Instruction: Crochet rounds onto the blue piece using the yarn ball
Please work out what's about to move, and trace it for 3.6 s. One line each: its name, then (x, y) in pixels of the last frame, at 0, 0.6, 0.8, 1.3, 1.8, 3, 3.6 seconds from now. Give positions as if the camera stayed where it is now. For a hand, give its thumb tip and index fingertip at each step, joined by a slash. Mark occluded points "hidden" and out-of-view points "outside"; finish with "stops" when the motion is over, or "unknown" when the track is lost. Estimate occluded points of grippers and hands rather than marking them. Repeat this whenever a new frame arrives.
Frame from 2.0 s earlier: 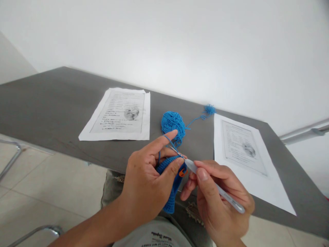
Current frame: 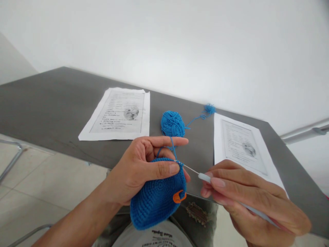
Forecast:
blue crocheted piece with orange stitch marker: (158, 192) (153, 194) (152, 195) (165, 193) (171, 206) (171, 210) (179, 208)
crochet hook with gray handle: (219, 184) (219, 188) (223, 189) (206, 168) (208, 174) (236, 191) (231, 195)
left hand: (189, 164)/(191, 143) (185, 171)/(189, 151) (186, 175)/(190, 154) (188, 167)/(187, 148) (197, 173)/(184, 143) (197, 178)/(184, 145) (192, 168)/(181, 138)
right hand: (217, 191)/(218, 179) (231, 197)/(212, 191) (228, 200)/(215, 196) (209, 167)/(204, 163) (208, 176)/(206, 167) (230, 196)/(224, 184) (221, 199)/(215, 190)

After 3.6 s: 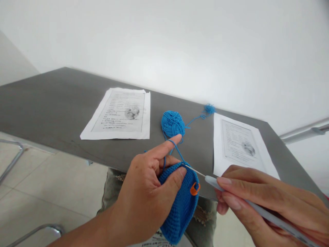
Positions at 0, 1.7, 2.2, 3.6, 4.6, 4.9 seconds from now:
blue crocheted piece with orange stitch marker: (179, 204) (167, 196) (165, 188) (163, 192) (156, 196) (158, 199)
crochet hook with gray handle: (229, 190) (209, 189) hidden (212, 183) (229, 196) (241, 193)
left hand: (191, 165)/(181, 137) (195, 164)/(180, 135) (182, 164)/(179, 138) (193, 164)/(188, 140) (190, 174)/(190, 160) (192, 178)/(193, 163)
right hand: (220, 195)/(213, 185) (221, 219)/(205, 195) unknown

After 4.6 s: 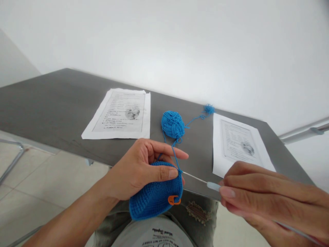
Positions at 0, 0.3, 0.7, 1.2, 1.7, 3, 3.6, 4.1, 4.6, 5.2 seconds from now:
blue crocheted piece with orange stitch marker: (156, 192) (158, 195) (176, 194) (174, 203) (172, 209) (178, 190) (173, 183) (166, 191) (162, 185) (163, 185)
crochet hook with gray handle: (226, 191) (237, 189) (208, 170) (215, 178) (220, 182) hidden (197, 180) (201, 183) (197, 186) (228, 187)
left hand: (188, 171)/(189, 158) (191, 175)/(192, 161) (188, 163)/(191, 153) (202, 178)/(194, 155) (204, 181)/(191, 151) (184, 162)/(182, 139) (196, 154)/(179, 135) (196, 167)/(183, 138) (181, 161)/(177, 135) (179, 165)/(184, 146)
right hand: (232, 204)/(216, 197) (241, 195)/(230, 183) (211, 168)/(205, 166) (214, 176)/(212, 167) (223, 186)/(218, 175) unknown

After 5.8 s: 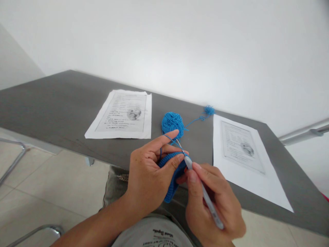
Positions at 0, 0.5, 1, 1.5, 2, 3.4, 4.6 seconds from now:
blue crocheted piece with orange stitch marker: (173, 178) (164, 187) (161, 187) (155, 187) (168, 185) (172, 194) (173, 171)
crochet hook with gray handle: (196, 177) (211, 177) (223, 182) (224, 186) (214, 162) (232, 176) (199, 177)
left hand: (185, 152)/(180, 133) (191, 165)/(187, 141) (190, 168)/(189, 150) (183, 173)/(184, 157) (193, 166)/(191, 159) (199, 171)/(186, 140) (184, 159)/(182, 135)
right hand: (189, 174)/(191, 165) (206, 182)/(207, 174) (226, 191)/(222, 182) (225, 199)/(211, 199) (219, 159)/(212, 157) (231, 181)/(225, 171) (189, 177)/(184, 170)

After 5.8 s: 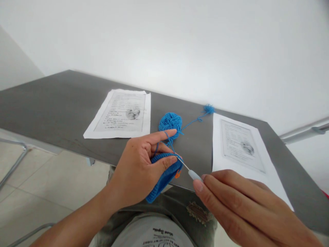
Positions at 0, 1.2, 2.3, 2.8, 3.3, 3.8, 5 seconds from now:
blue crocheted piece with orange stitch marker: (164, 178) (170, 174) (154, 185) (157, 182) (169, 184) (170, 195) (170, 171)
crochet hook with gray handle: hidden (189, 172) (220, 181) (215, 163) (203, 163) (209, 173) (209, 178)
left hand: (183, 157)/(177, 133) (189, 152)/(178, 131) (184, 168)/(183, 155) (185, 163)/(182, 153) (192, 163)/(183, 146) (196, 171)/(184, 143) (176, 162)/(180, 138)

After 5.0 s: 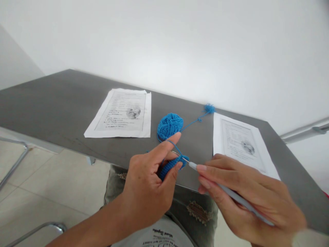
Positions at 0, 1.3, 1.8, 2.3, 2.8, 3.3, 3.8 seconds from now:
blue crocheted piece with orange stitch marker: (171, 169) (162, 176) (166, 181) (172, 175) (165, 184) (162, 186) (155, 186)
crochet hook with gray handle: (210, 177) (199, 183) (230, 183) (199, 171) (206, 179) (224, 181) (223, 184)
left hand: (177, 161)/(181, 137) (182, 156)/(180, 139) (184, 162)/(187, 154) (186, 153)/(181, 138) (191, 162)/(186, 139) (190, 168)/(191, 149) (183, 172)/(186, 158)
right hand: (203, 177)/(193, 174) (212, 207)/(186, 199) (218, 182)/(211, 174) (193, 169)/(193, 162) (200, 181)/(199, 174) (221, 189)/(220, 177) (228, 194)/(213, 191)

